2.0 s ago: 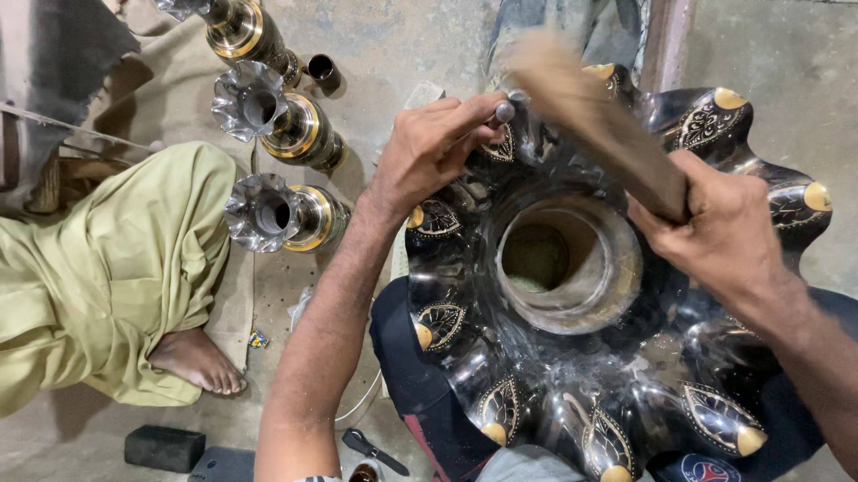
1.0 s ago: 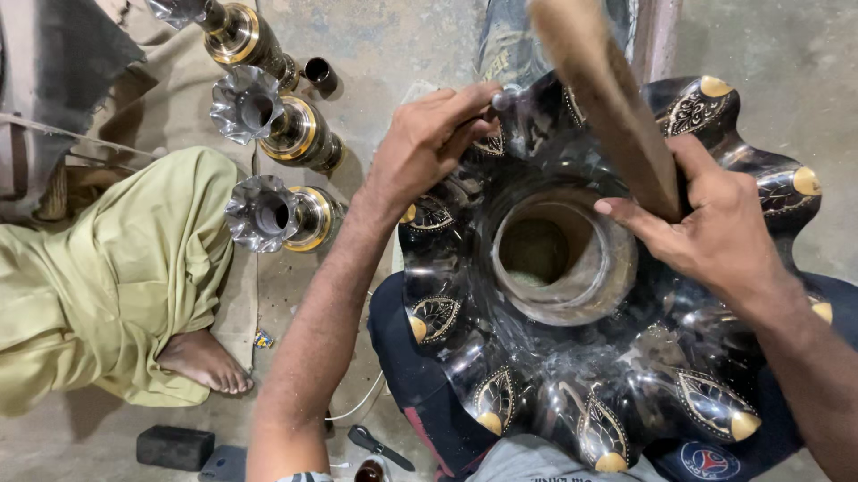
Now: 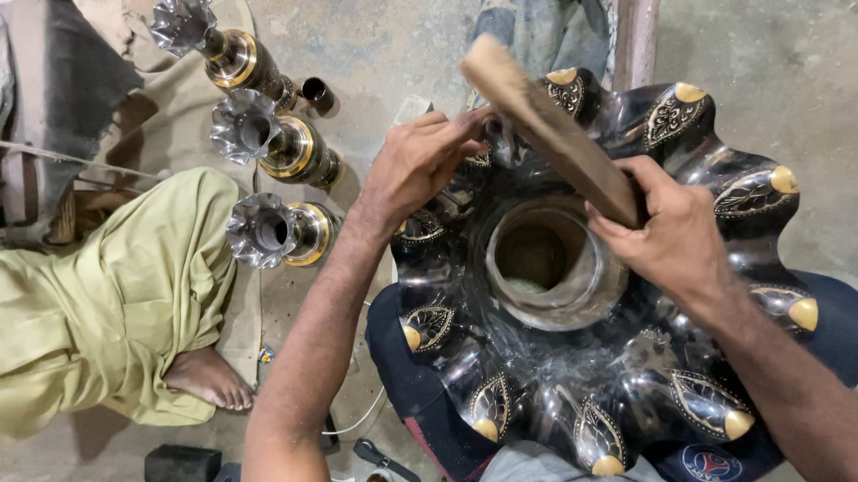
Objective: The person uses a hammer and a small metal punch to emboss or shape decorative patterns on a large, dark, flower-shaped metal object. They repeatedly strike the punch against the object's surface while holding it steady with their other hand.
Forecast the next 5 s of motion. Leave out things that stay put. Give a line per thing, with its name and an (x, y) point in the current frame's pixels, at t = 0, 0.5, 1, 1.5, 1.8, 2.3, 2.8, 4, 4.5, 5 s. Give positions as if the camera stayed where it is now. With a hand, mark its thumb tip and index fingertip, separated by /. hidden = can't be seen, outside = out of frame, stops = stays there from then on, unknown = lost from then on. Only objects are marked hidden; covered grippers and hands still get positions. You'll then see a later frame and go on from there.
flat wooden mallet stick: (558, 134) (546, 143) (543, 150) (584, 142) (548, 146) (575, 112) (541, 147) (563, 185) (592, 176) (565, 176)
small metal punch: (489, 130) (481, 132) (486, 131) (491, 129) (489, 126) (486, 121) hidden (483, 151) (494, 139) (471, 124)
right hand: (591, 214)/(606, 177) (580, 212)/(595, 191) (586, 215)/(593, 195) (588, 205)/(598, 187) (593, 204)/(599, 186) (589, 199)/(606, 175) (596, 198)/(606, 191) (602, 248)/(612, 227) (605, 237)/(621, 220) (612, 236)/(627, 222)

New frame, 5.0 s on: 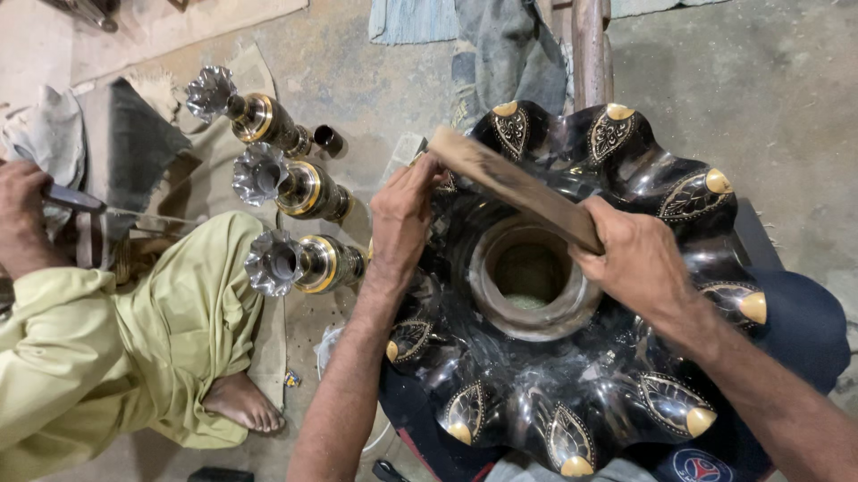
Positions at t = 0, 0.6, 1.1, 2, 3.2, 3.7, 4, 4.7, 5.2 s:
flat wooden mallet stick: (520, 190) (558, 127) (478, 102) (451, 128) (443, 132) (437, 142) (465, 117) (448, 147) (384, 182)
small metal punch: (419, 154) (388, 140) (399, 147) (401, 156) (401, 158) (347, 191) (311, 212) (353, 228) (349, 231)
left hand: (432, 171)/(439, 146) (405, 152)/(392, 134) (403, 162)/(391, 134) (410, 158)/(395, 135) (406, 159)/(387, 133) (403, 163)/(389, 142) (338, 218)/(318, 203) (373, 234)/(339, 221) (364, 237)/(336, 223)
right hand: (571, 241)/(584, 227) (571, 226)/(585, 180) (544, 170)/(552, 121) (537, 129)/(543, 119) (529, 135)/(528, 121) (529, 145)/(526, 128) (527, 173)/(521, 133) (509, 191)/(505, 158) (451, 166)/(448, 150)

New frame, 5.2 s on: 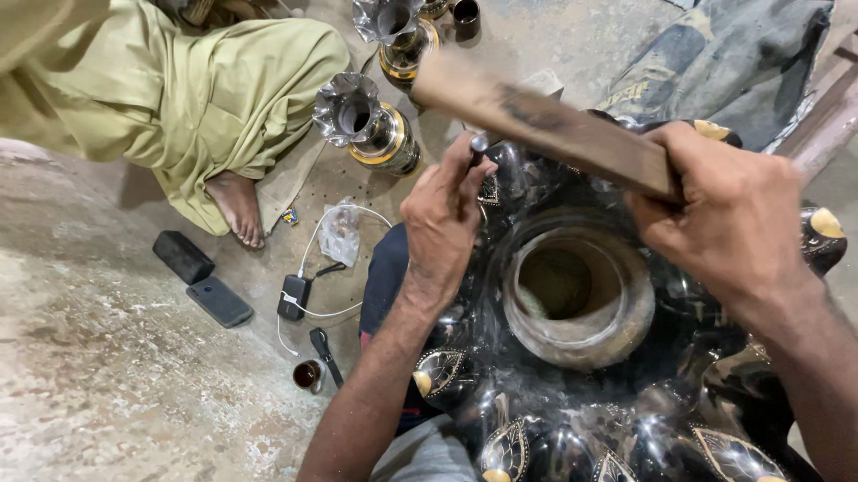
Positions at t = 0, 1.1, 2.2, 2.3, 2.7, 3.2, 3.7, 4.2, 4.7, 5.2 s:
flat wooden mallet stick: (555, 130) (525, 142) (517, 103) (497, 140) (551, 108) (607, 142) (652, 139) (600, 170) (706, 148) (579, 168)
small metal punch: (477, 150) (472, 160) (468, 147) (464, 171) (447, 138) (497, 150) (525, 156) (504, 152) stops
left hand: (485, 166)/(475, 133) (481, 164)/(472, 155) (477, 163)/(468, 143) (479, 162)/(473, 140) (464, 154)/(456, 133) (488, 171)/(500, 133) (497, 172)/(525, 140) (505, 166)/(515, 138) (496, 172)/(504, 138) (485, 166)/(502, 134)
right hand: (641, 170)/(655, 152) (618, 163)/(633, 164) (602, 151)/(610, 147) (599, 173)/(608, 169) (616, 189)/(623, 161) (628, 240)/(656, 196) (637, 225)/(667, 199) (655, 260)/(667, 224) (642, 241)/(659, 218) (630, 242)/(644, 223)

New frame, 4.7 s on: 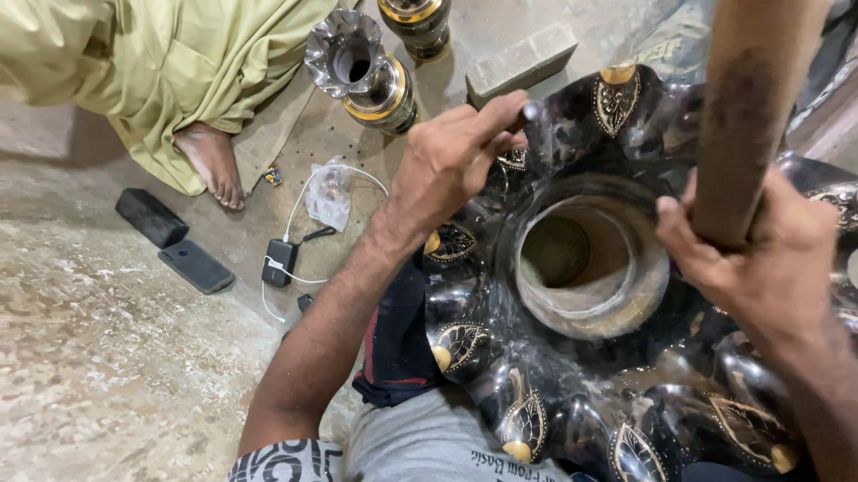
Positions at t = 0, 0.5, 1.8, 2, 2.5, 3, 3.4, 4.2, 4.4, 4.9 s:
flat wooden mallet stick: (748, 107) (599, 131) (609, 133) (642, 108) (656, 112) (627, 123) (629, 135) (643, 147) (591, 153) (616, 138)
right hand: (666, 211)/(687, 187) (651, 212)/(668, 191) (685, 215)/(687, 181) (663, 210)/(691, 157) (633, 189)/(660, 163) (629, 210)/(654, 189) (632, 215)/(647, 178) (647, 227)/(652, 195) (648, 233)/(652, 201) (653, 222)/(659, 189)

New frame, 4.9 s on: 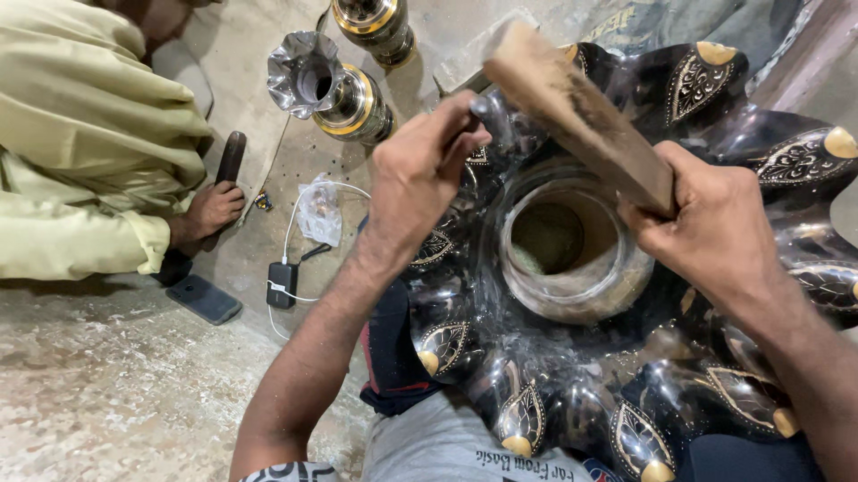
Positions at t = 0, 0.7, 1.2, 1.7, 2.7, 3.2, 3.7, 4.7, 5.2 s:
flat wooden mallet stick: (585, 123) (543, 126) (637, 92) (546, 138) (568, 140) (630, 98) (548, 164) (544, 199) (519, 219)
small metal punch: (477, 112) (468, 125) (484, 120) hidden hidden (383, 154) (431, 230) (433, 252) (424, 249)
left hand: (479, 138)/(472, 101) (469, 137)/(474, 91) (478, 142)/(484, 95) (475, 135)/(485, 106) (470, 145)/(482, 123) (406, 181)/(390, 145) (430, 255)/(420, 216) (412, 279)/(416, 239) (418, 257)/(408, 227)
right hand: (632, 203)/(634, 170) (618, 200)/(626, 171) (591, 179)/(616, 167) (626, 195)/(612, 170) (637, 182)/(624, 160) (623, 203)/(659, 146) (603, 256)/(617, 196) (607, 262)/(607, 211) (613, 270)/(609, 234)

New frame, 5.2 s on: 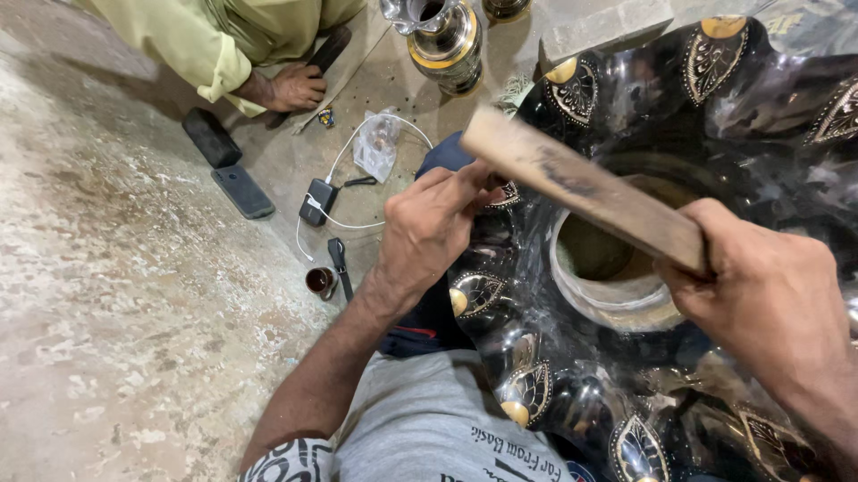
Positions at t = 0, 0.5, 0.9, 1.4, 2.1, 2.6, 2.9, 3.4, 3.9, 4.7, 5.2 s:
flat wooden mallet stick: (590, 191) (633, 201) (595, 219) (651, 208) (618, 126) (574, 165) (604, 165) (623, 162) (710, 157) (614, 154) (570, 179)
small metal punch: (495, 182) (500, 181) (501, 184) (503, 187) (499, 162) (495, 170) (489, 167) (508, 176) (505, 180) (486, 170) (490, 180)
left hand: (483, 192)/(490, 152) (482, 195)/(500, 153) (481, 195)/(492, 159) (480, 200)/(497, 166) (485, 189)/(498, 140) (492, 188)/(496, 156) (472, 186)/(488, 139) (482, 193)/(509, 152) (482, 193)/(504, 161) (490, 186)/(490, 153) (480, 193)/(489, 154)
right hand: (671, 267)/(680, 229) (664, 281)/(673, 240) (680, 275)/(691, 252) (659, 256)/(686, 228) (675, 233)/(694, 172) (651, 251)/(654, 205) (662, 240)/(680, 190) (669, 239)/(686, 200) (656, 229)/(671, 214) (644, 254)/(669, 186) (645, 253)/(660, 205)

